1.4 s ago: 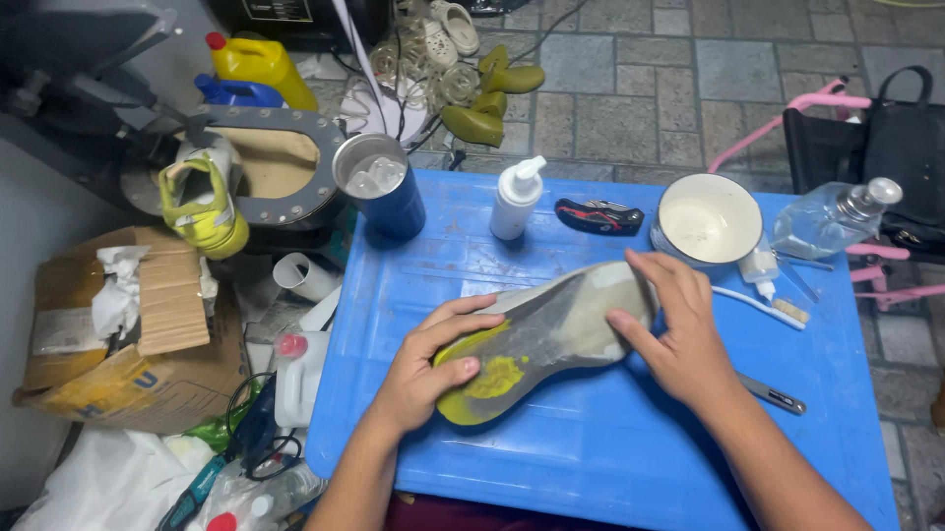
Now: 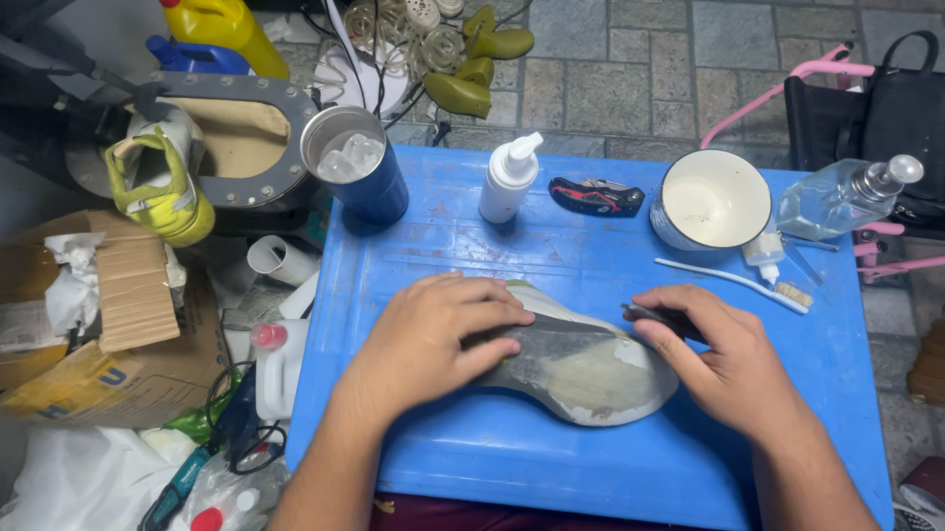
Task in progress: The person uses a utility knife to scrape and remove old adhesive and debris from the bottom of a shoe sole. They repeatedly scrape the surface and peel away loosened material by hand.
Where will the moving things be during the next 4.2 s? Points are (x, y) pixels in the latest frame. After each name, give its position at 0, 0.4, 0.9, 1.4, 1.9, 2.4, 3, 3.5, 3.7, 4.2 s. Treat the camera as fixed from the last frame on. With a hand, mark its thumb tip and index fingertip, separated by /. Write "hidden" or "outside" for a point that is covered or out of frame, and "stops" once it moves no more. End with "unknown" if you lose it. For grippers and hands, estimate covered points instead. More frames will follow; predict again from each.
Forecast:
gray and red snap-off utility knife: (679, 324) (714, 323) (720, 350) stops
left hand: (512, 350)/(518, 319) (536, 354)/(533, 334) (531, 347)/(518, 323) (536, 361)/(514, 318) (531, 364)/(517, 327) (526, 348)/(524, 343) (509, 363)/(518, 361) (529, 371)/(516, 360) (531, 372)/(524, 350) (513, 363)/(518, 364)
right hand: (646, 331)/(642, 302) (680, 321)/(681, 297) (659, 339)/(664, 302) (579, 390)/(585, 326) (579, 394)/(589, 327) (574, 393)/(585, 329) (575, 397)/(582, 335) stops

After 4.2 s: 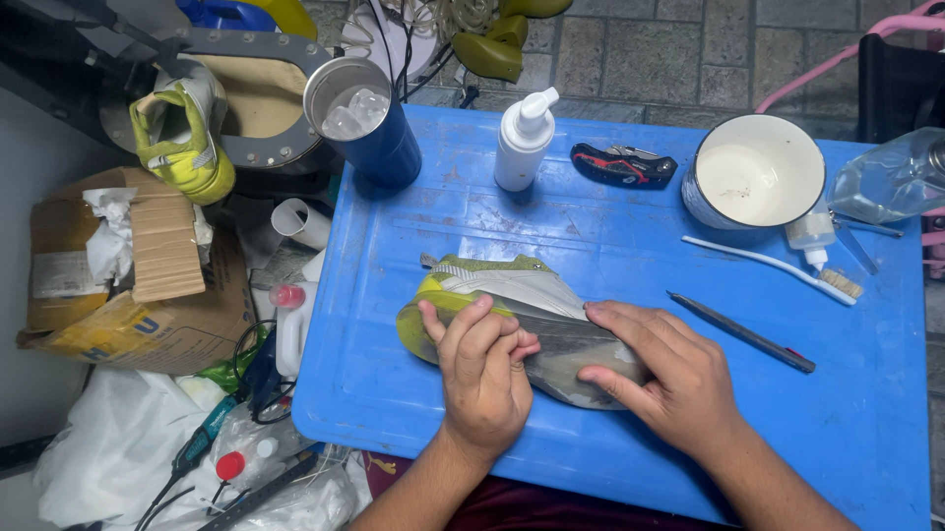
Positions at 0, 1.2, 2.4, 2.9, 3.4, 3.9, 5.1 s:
left hand: (521, 336)/(526, 336) (533, 349)/(529, 346) (541, 362)/(534, 361) (539, 365)/(514, 360) (564, 343)/(568, 309) (568, 334)/(571, 291) (562, 322)/(549, 282)
right hand: (582, 376)/(594, 312) (549, 365)/(545, 336) (550, 364)/(551, 347) (596, 324)/(608, 297) (579, 334)/(593, 301) (585, 333)/(593, 299) (587, 333)/(599, 298)

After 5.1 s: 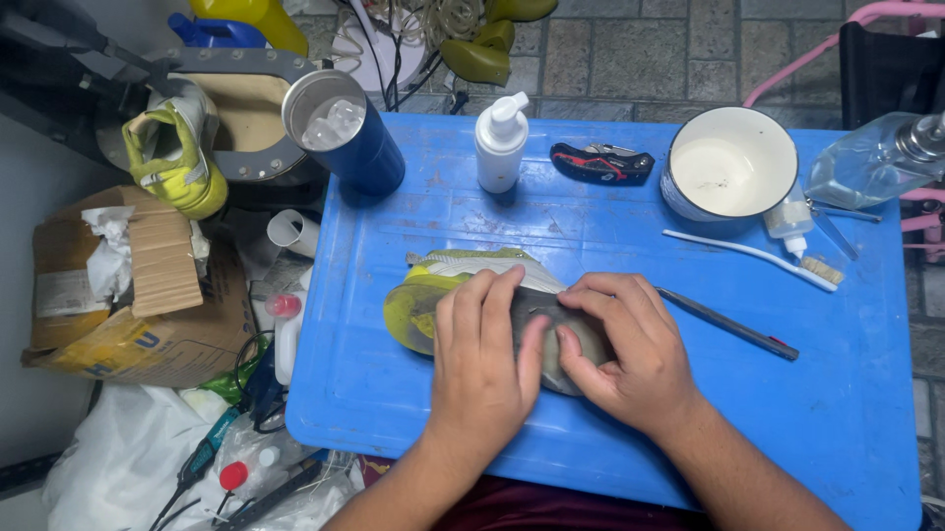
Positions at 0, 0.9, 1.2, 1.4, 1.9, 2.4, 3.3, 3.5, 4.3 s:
gray and red snap-off utility knife: (728, 323) (728, 323) (728, 323) (728, 323) (728, 323) (728, 323) (728, 323) (728, 323) (715, 304)
left hand: (536, 323)/(520, 283) (531, 334)/(525, 313) (530, 338)/(520, 315) (529, 342)/(521, 320) (528, 393)/(521, 386) (529, 345)/(512, 293) (585, 347)/(598, 314) (581, 345)/(594, 312) (573, 319)/(544, 282)
right hand: (562, 333)/(570, 298) (547, 345)/(554, 302) (544, 345)/(553, 304) (544, 347)/(553, 307) (559, 333)/(574, 289) (576, 340)/(578, 298) (624, 355)/(635, 321) (624, 347)/(628, 315) (705, 318)/(704, 290)

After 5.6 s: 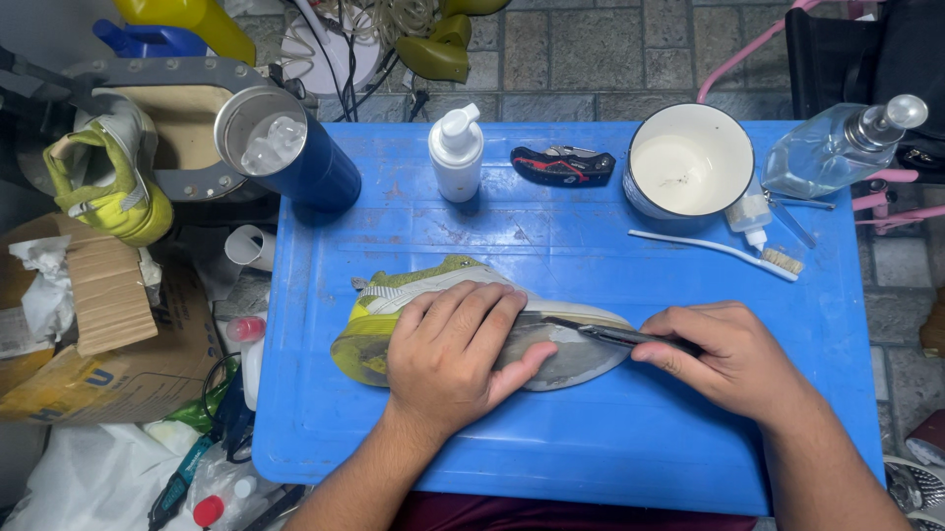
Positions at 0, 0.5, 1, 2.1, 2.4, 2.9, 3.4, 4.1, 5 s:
gray and red snap-off utility knife: (638, 338) (641, 335) (645, 333) (658, 327) (688, 303) (684, 308) (689, 293) (702, 301) (702, 301)
left hand: (549, 344)/(515, 295) (552, 346)/(518, 301) (553, 349)/(518, 304) (543, 343)/(532, 306) (548, 347)/(552, 319) (544, 361)/(549, 334) (545, 355)/(554, 313) (554, 342)/(554, 320) (535, 341)/(533, 312)
right hand: (638, 357)/(643, 343) (640, 352)/(643, 329) (642, 350)/(646, 327) (650, 340)/(652, 325) (686, 315)/(692, 307) (673, 323)/(694, 309) (659, 313)/(662, 279) (579, 354)/(579, 305) (574, 331)/(564, 308)

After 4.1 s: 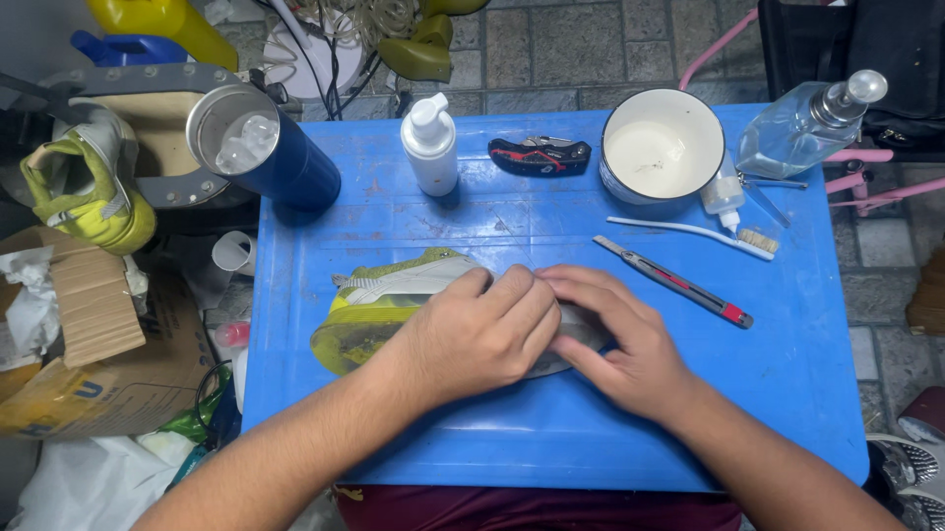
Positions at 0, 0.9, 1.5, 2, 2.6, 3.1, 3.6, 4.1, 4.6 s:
left hand: (532, 331)/(531, 309) (514, 330)/(510, 302) (524, 307)/(532, 289) (513, 309)/(526, 292) (516, 332)/(499, 316) (515, 326)/(512, 311) (550, 342)/(552, 316) (485, 357)/(480, 278) (455, 358)/(481, 258)
right hand: (559, 343)/(557, 294) (554, 321)/(543, 299) (554, 308)/(545, 282) (557, 306)/(546, 282) (563, 296)/(547, 273) (554, 319)/(538, 292) (567, 318)/(546, 286) (588, 286)/(568, 268) (597, 308)/(597, 295)

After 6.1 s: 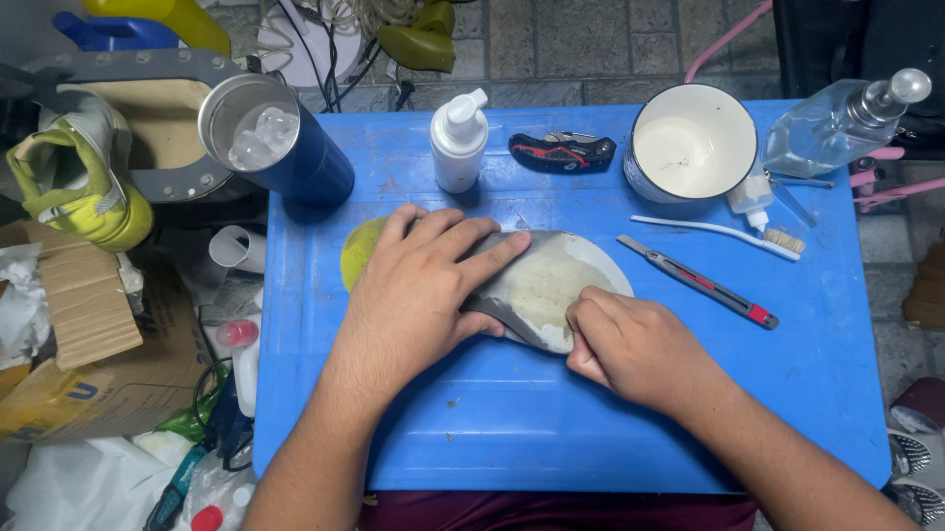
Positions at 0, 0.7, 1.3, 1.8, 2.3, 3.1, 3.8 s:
left hand: (498, 334)/(527, 232) (584, 349)/(576, 324) (561, 313)/(558, 292) (563, 344)/(566, 331) (596, 352)/(589, 330) (585, 305)/(581, 279) (548, 369)/(573, 268)
right hand: (578, 341)/(583, 326) (573, 343)/(591, 328) (579, 343)/(577, 316) (618, 311)/(613, 307) (637, 287)/(633, 283) (619, 305)/(619, 303) (656, 292)/(653, 270)

